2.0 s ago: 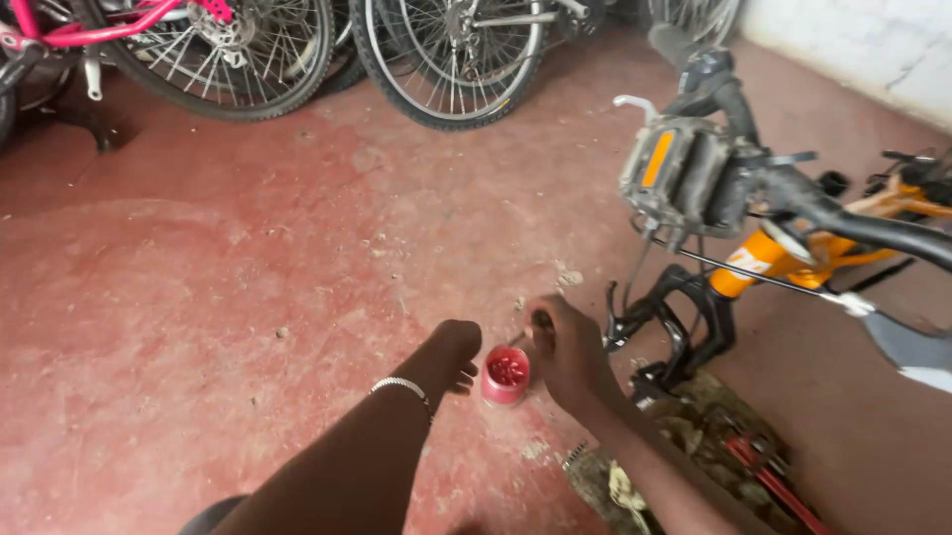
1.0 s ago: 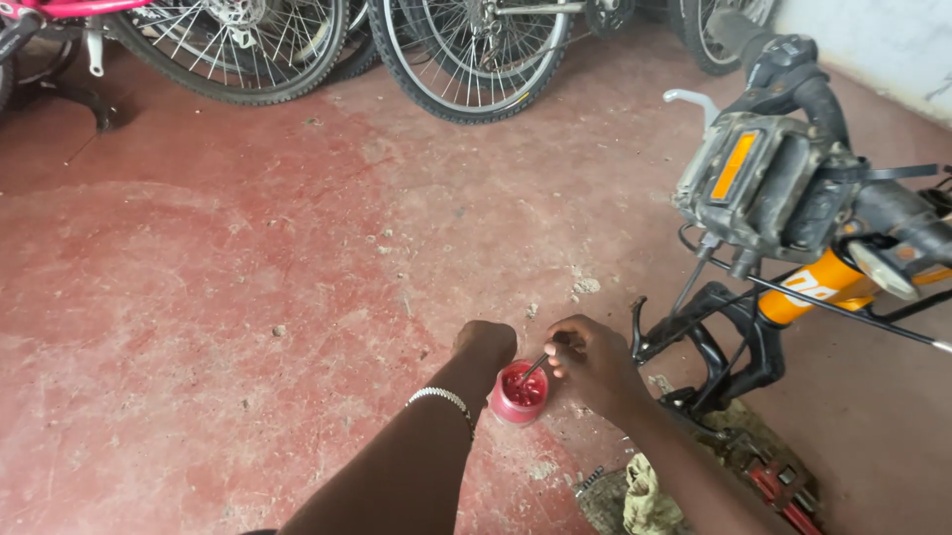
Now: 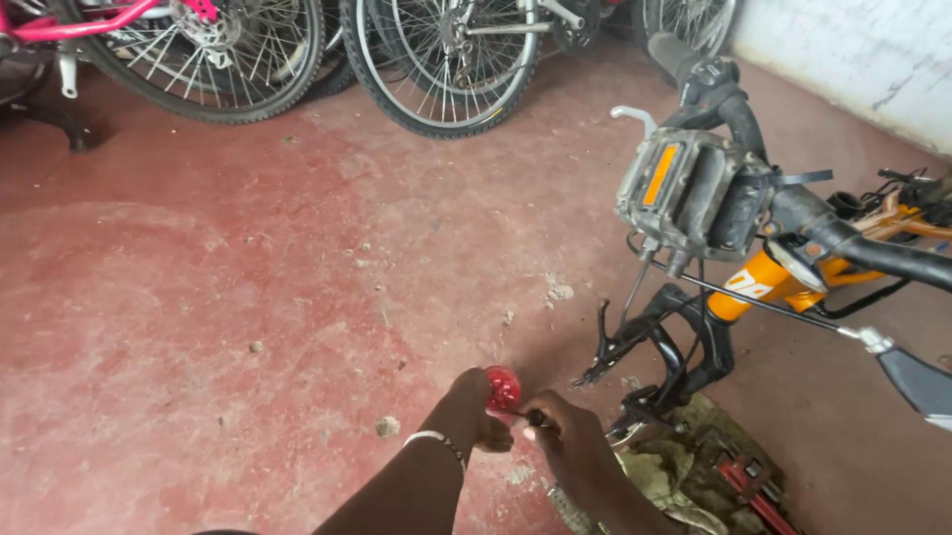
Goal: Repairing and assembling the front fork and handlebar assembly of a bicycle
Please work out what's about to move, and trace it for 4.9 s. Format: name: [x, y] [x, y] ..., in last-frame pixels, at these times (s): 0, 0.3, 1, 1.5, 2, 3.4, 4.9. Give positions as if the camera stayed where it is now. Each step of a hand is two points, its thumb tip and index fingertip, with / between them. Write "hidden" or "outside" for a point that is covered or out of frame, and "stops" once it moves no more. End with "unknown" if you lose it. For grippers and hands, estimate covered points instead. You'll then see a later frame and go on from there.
small red grease tub: [501, 391] [499, 395] [499, 382] [503, 389] [498, 369] [508, 365] hidden
black-handled screwdriver: [528, 418] [555, 401] [540, 417] [547, 403] [541, 387] [603, 356] [791, 159]
left hand: [487, 366]/[496, 410] [465, 373]/[497, 403] [470, 372]/[501, 393] [480, 377]/[510, 388] [480, 377]/[509, 382] [459, 331]/[471, 342] [557, 234]/[568, 244]
right hand: [533, 427]/[523, 411] [563, 414]/[560, 395] [561, 433]/[561, 450] [558, 413]/[558, 419] [560, 432]/[552, 406] [620, 372]/[615, 368] [766, 173]/[780, 175]

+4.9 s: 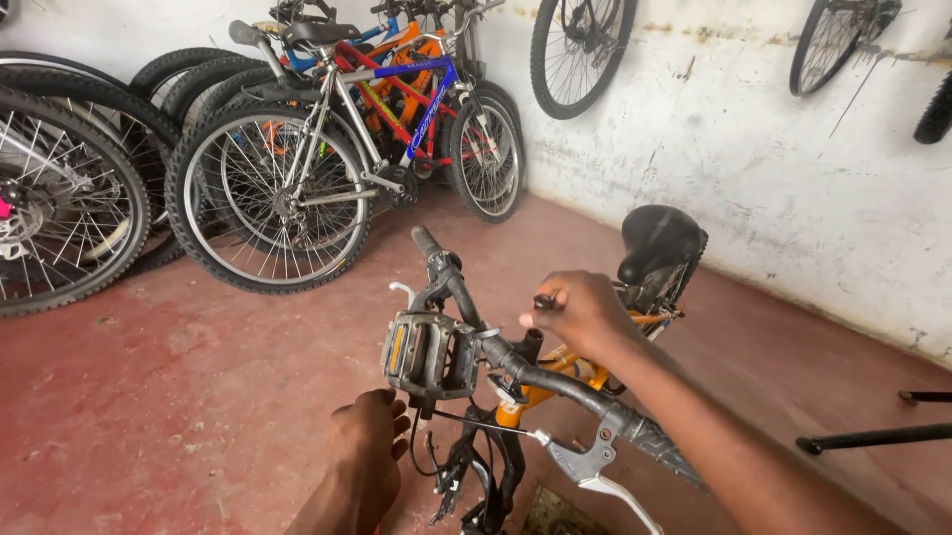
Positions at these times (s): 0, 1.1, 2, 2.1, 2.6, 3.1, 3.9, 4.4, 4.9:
black-handled screwdriver: [544, 303] [535, 326] [533, 324] hidden hidden hidden [534, 344] stops
left hand: [383, 391]/[399, 395] [391, 392]/[410, 396] [379, 384]/[394, 388] [378, 381]/[390, 384] [400, 438]/[408, 451] [378, 392]/[367, 416] [517, 403]/[528, 352] stops
right hand: [532, 316]/[541, 316] [547, 330]/[536, 318] [538, 313]/[549, 316] [548, 319]/[548, 322] [554, 321]/[547, 322] [537, 322]/[542, 318] [547, 333]/[539, 340] [546, 338]/[535, 336] [550, 339]/[546, 345]

